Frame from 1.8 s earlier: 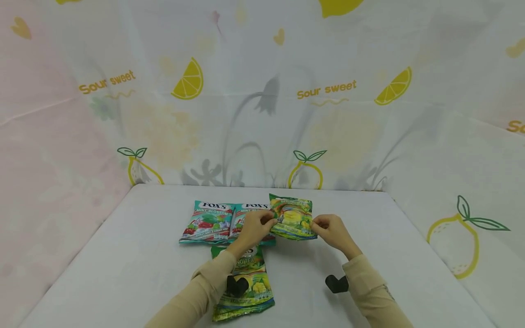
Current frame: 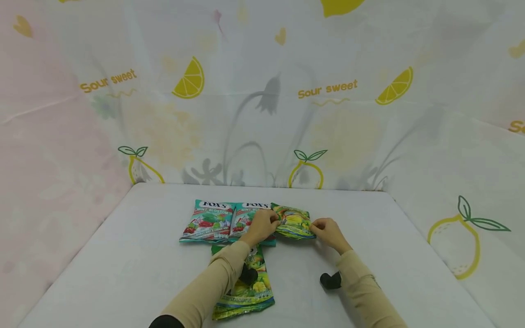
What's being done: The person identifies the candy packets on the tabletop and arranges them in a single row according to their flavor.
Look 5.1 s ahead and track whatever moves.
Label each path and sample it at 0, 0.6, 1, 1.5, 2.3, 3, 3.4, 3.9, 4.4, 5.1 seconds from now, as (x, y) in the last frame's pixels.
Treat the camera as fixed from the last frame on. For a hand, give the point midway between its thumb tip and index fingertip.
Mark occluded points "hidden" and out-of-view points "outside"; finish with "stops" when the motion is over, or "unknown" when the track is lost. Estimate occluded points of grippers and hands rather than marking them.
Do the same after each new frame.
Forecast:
left hand: (276, 223) (274, 225) (273, 230) (272, 232) (271, 232) (271, 230) (267, 229) (256, 235) (249, 245) (232, 261)
right hand: (307, 229) (306, 231) (307, 234) (308, 235) (308, 238) (311, 229) (304, 230) (294, 240) (285, 251) (274, 268)

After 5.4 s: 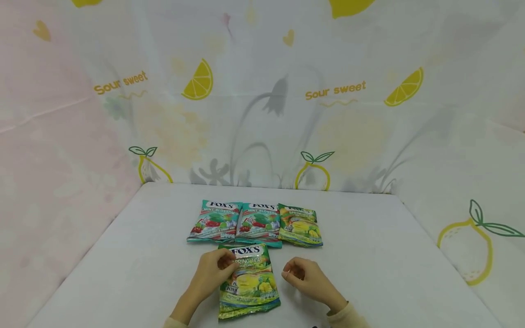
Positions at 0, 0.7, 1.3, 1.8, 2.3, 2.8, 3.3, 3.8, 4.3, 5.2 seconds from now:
green and yellow Fox's candy packet: (249, 279) (249, 279) (249, 279) (247, 279) (248, 280) (253, 277) (261, 273) (270, 263) (282, 249) (296, 228)
left hand: (233, 265) (220, 270) (222, 291) (222, 295) (223, 295) (226, 290) (235, 286) (247, 277) (257, 262) (272, 237)
right hand: (278, 275) (275, 291) (270, 297) (271, 298) (271, 301) (276, 295) (284, 287) (295, 274) (305, 264) (318, 246)

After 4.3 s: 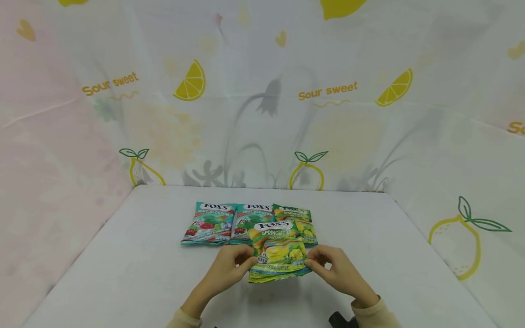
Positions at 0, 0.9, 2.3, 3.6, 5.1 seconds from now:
green and yellow Fox's candy packet: (277, 251) (291, 228) (313, 220) (325, 219) (328, 222)
left hand: (253, 263) (267, 238) (292, 226) (305, 224) (302, 229)
right hand: (301, 264) (313, 246) (335, 237) (345, 233) (345, 233)

